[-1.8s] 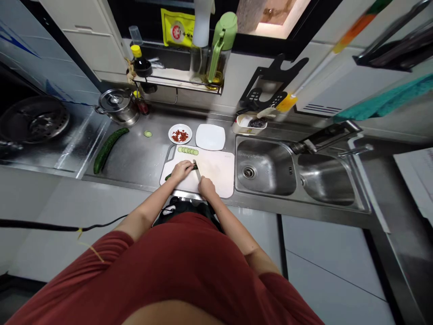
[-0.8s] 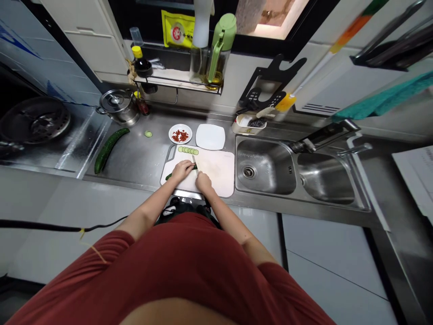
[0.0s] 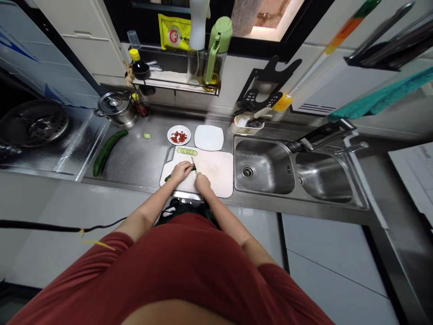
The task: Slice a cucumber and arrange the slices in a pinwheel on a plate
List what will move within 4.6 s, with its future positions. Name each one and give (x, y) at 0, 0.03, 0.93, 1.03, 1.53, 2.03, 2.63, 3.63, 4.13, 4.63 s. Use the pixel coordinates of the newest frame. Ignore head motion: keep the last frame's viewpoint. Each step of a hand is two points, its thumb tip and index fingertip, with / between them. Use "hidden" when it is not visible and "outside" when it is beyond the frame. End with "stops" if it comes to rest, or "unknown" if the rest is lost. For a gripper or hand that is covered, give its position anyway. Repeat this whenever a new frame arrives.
kitchen knife with black handle: (196, 171) (196, 171) (197, 173) (196, 171) (197, 175) (198, 179) (203, 182) (217, 175) (217, 177) (219, 180)
left hand: (192, 167)/(194, 167) (192, 167)/(194, 167) (192, 168)/(194, 167) (191, 168)/(194, 166) (192, 168)/(194, 167) (192, 168)/(194, 167) (191, 167)/(194, 165) (191, 166)/(192, 164) (204, 169)/(205, 167) (199, 161)/(199, 160)
right hand: (199, 180)/(197, 178) (199, 180)/(197, 178) (200, 183)/(198, 181) (199, 181)/(198, 179) (200, 186)/(199, 183) (202, 192)/(201, 189) (207, 192)/(206, 190) (222, 179)/(220, 172) (223, 181)/(221, 173) (225, 185)/(223, 177)

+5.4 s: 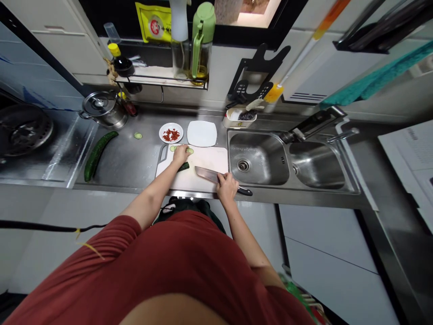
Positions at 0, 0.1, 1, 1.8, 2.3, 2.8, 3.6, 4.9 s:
kitchen knife with black handle: (214, 177) (214, 177) (214, 175) (212, 173) (210, 172) (207, 170) (201, 170) (192, 169)
left hand: (189, 153)/(190, 149) (189, 153)/(190, 151) (189, 152)/(191, 151) (170, 156)/(170, 153) (178, 161)/(179, 160) (180, 163)/(181, 162) (184, 165)/(185, 163) (186, 166)/(188, 165)
right hand: (220, 183)/(218, 174) (220, 182)/(218, 174) (220, 181)/(217, 173) (218, 179)/(216, 172) (214, 176)/(213, 172) (211, 175)/(209, 171) (204, 176)/(204, 176) (196, 179)/(195, 176)

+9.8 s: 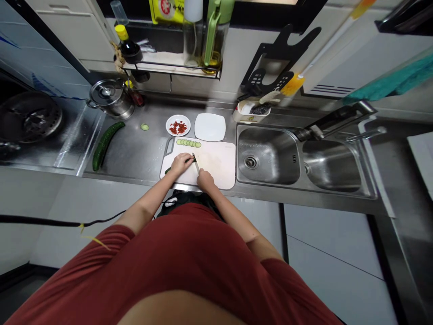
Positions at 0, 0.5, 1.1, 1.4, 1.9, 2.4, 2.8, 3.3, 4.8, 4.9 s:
kitchen knife with black handle: (198, 167) (196, 163) (198, 168) (196, 163) (198, 170) (197, 163) (198, 167) (199, 171) (217, 167) (217, 168)
round cucumber slice: hidden hidden hidden hidden hidden hidden hidden (195, 160) (208, 159) (206, 160)
left hand: (192, 160)/(194, 159) (192, 160)/(194, 159) (193, 160)/(194, 160) (192, 160)/(194, 160) (193, 160)/(194, 160) (193, 160)/(194, 159) (193, 160)/(194, 159) (193, 160)/(194, 159) (198, 155)/(199, 152) (204, 159)/(204, 154)
right hand: (202, 177)/(200, 175) (200, 172)/(198, 169) (201, 176)/(200, 175) (200, 172)/(198, 170) (202, 178)/(200, 176) (200, 173)/(198, 170) (201, 176)/(200, 173) (203, 181)/(202, 179) (223, 174)/(221, 164) (223, 173)/(220, 164)

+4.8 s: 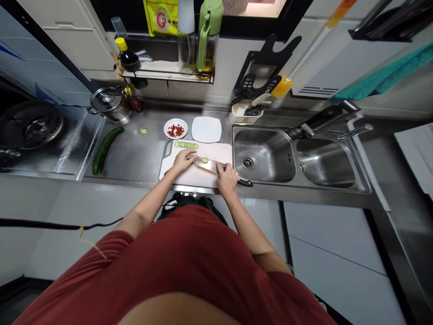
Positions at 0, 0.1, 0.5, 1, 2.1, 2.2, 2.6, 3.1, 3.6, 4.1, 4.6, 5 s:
partly cut cucumber: (178, 167) (178, 167) (178, 167) (178, 167) (178, 167) (178, 167) (178, 167) (180, 165) (164, 154) (157, 154) stops
round cucumber slice: (205, 160) (204, 161) (204, 163) (198, 149) stops
left hand: (196, 156)/(196, 153) (201, 159)/(202, 155) (205, 163)/(206, 160) (196, 150)/(196, 149) (198, 148)/(199, 147) (198, 148)/(199, 146) (193, 151)/(193, 148) (186, 169)/(184, 161) (170, 155)/(164, 150) (164, 153)/(158, 151) (165, 152)/(157, 146) (194, 150)/(196, 147)
right hand: (221, 173)/(218, 164) (220, 173)/(217, 163) (220, 173)/(217, 165) (223, 177)/(219, 169) stops

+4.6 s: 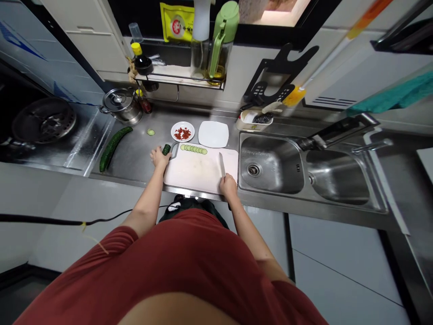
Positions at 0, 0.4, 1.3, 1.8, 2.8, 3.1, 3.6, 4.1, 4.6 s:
kitchen knife with black handle: (223, 169) (222, 169) (222, 169) (222, 170) (206, 174) (205, 173) stops
round cucumber slice: (204, 152) (204, 152) (204, 150) (201, 154) (195, 162) stops
left hand: (171, 154)/(163, 148) (200, 154)/(202, 151) (203, 151)/(204, 151) unknown
right hand: (224, 178)/(224, 178) (224, 178)/(223, 177) (224, 178)/(223, 177) (223, 178)/(222, 178) (212, 184)/(210, 181) (214, 184)/(210, 180) (214, 183)/(210, 180) stops

